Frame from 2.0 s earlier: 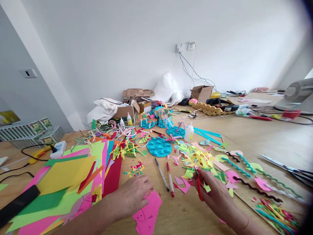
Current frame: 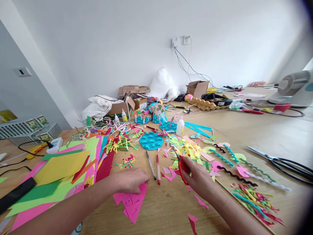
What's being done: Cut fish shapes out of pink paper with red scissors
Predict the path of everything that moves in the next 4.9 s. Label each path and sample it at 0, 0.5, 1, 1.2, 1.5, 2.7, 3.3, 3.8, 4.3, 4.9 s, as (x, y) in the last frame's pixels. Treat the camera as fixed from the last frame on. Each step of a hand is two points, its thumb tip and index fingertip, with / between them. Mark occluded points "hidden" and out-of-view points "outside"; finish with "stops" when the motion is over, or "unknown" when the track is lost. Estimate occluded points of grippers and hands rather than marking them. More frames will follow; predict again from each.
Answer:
red scissors: (181, 168) (179, 170) (179, 172) (178, 173) (177, 176) (220, 168) (214, 157) (218, 169) (223, 188) (201, 154)
pink paper with fish drawing: (135, 206) (142, 205) (146, 192) (145, 191) (139, 177) (189, 159) (168, 150) (164, 149) (160, 145) (172, 152)
second pink paper piece: (129, 201) (135, 199) (137, 191) (135, 191) (142, 181) stops
left hand: (138, 191)/(146, 187) (141, 181)/(139, 188) (139, 174)/(133, 180) (139, 172)/(132, 178) (137, 167)/(134, 175) (202, 169)/(195, 170) (179, 156)/(173, 164) (175, 154)/(171, 161) (172, 150)/(170, 159) (180, 159)/(178, 168)
right hand: (181, 166)/(179, 167) (179, 169)/(177, 170) (176, 173)/(177, 175) (172, 176)/(176, 177) (168, 182)/(172, 180) (202, 167)/(206, 165) (196, 156)/(199, 155) unknown

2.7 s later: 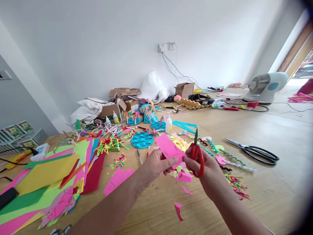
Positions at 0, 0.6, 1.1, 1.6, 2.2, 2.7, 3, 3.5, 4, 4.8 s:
red scissors: (196, 155) (191, 146) (191, 154) (191, 167) (180, 145) (179, 175) (188, 156) (186, 174) (176, 185) (178, 185)
pink paper with fish drawing: (170, 149) (153, 144) (150, 145) (146, 140) (155, 145) (149, 149) (157, 151) (152, 152) stops
left hand: (180, 157)/(176, 160) (163, 149)/(159, 157) (160, 148)/(158, 155) (157, 144)/(156, 152) (164, 151)/(162, 159) (162, 153)/(159, 163) (169, 156)/(167, 164) (165, 153)/(161, 165) (163, 151)/(158, 164) (164, 152)/(161, 164)
right hand: (182, 156)/(186, 155) (176, 146)/(180, 146) unknown

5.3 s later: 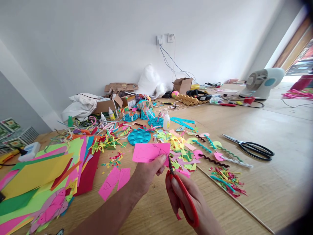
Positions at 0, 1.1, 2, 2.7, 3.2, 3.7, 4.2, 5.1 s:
red scissors: (179, 189) (182, 191) (184, 194) (185, 193) (186, 194) (188, 196) (188, 196) (189, 198)
pink paper with fish drawing: (151, 153) (154, 153) (158, 156) (161, 158) (161, 158) (163, 159) stops
left hand: (164, 154)/(159, 167) (167, 159)/(161, 168) (172, 164)/(165, 171) (170, 161)/(165, 170) (171, 164)/(165, 171) (172, 165)/(168, 172) (172, 165)/(168, 172) (174, 167)/(169, 173)
right hand: (169, 177)/(168, 193) (172, 181)/(173, 198) (174, 183)/(176, 201) (174, 183)/(176, 200) (176, 185)/(181, 205) (177, 185)/(179, 204) stops

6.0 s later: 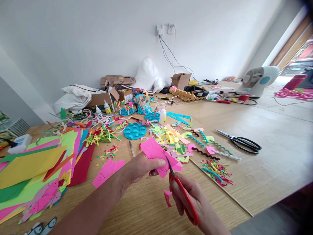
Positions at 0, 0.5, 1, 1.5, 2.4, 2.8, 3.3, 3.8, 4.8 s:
red scissors: (179, 186) (179, 187) (180, 187) (181, 190) (183, 192) stops
pink paper with fish drawing: (156, 155) (156, 156) (157, 156) (159, 157) (161, 160) (161, 161) stops
left hand: (167, 162)/(162, 167) (165, 164)/(159, 169) (166, 157)/(160, 161) (168, 158)/(162, 162) (170, 159)/(167, 167) stops

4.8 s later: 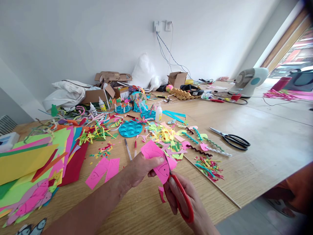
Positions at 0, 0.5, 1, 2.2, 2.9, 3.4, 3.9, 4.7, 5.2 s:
red scissors: (178, 189) (178, 188) (177, 189) (177, 190) (177, 190) (203, 173) (193, 140) (198, 172) (185, 178)
pink paper with fish drawing: (156, 160) (156, 161) (156, 163) (156, 164) (156, 165) (161, 162) (169, 144) (166, 135) (167, 138)
left hand: (166, 160)/(161, 163) (167, 162)/(163, 164) (165, 164)/(160, 165) (166, 164)/(163, 164) (166, 164)/(162, 165) (171, 167)/(164, 168) (168, 147)/(162, 152) (164, 139)/(161, 143) (167, 142)/(167, 146)
right hand: (168, 176)/(168, 194) (167, 177)/(168, 194) (168, 179)/(169, 197) (167, 179)/(169, 197) (167, 180)/(170, 199) (188, 170)/(190, 178) (178, 144)/(185, 141) (186, 159)/(189, 177) (170, 171)/(181, 186)

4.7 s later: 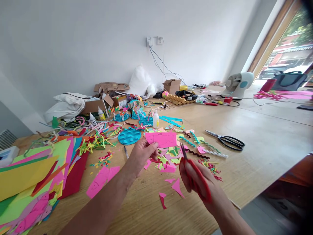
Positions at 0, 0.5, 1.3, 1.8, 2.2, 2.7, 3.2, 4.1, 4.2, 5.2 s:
red scissors: (192, 173) (181, 180) (181, 180) (182, 180) stops
pink paper with fish drawing: (161, 140) (163, 143) (164, 146) (164, 146) (165, 147) (166, 148) (166, 149) (164, 151) (165, 148) (165, 146)
left hand: (160, 144)/(158, 148) (163, 147)/(163, 150) (164, 150)/(166, 152) (164, 151)/(165, 154) (164, 151)/(166, 154) (165, 152)/(166, 156) (165, 152)/(167, 157) (163, 150)/(157, 151) (163, 151)/(157, 150) (168, 154)/(165, 148)
right hand: (180, 161)/(185, 179) (167, 175)/(179, 188) (167, 176)/(179, 188) (167, 176)/(179, 188) (168, 177)/(181, 188) (168, 177)/(181, 189) (169, 177)/(182, 191) (171, 180)/(186, 192) (171, 178)/(184, 191) (174, 171)/(174, 187)

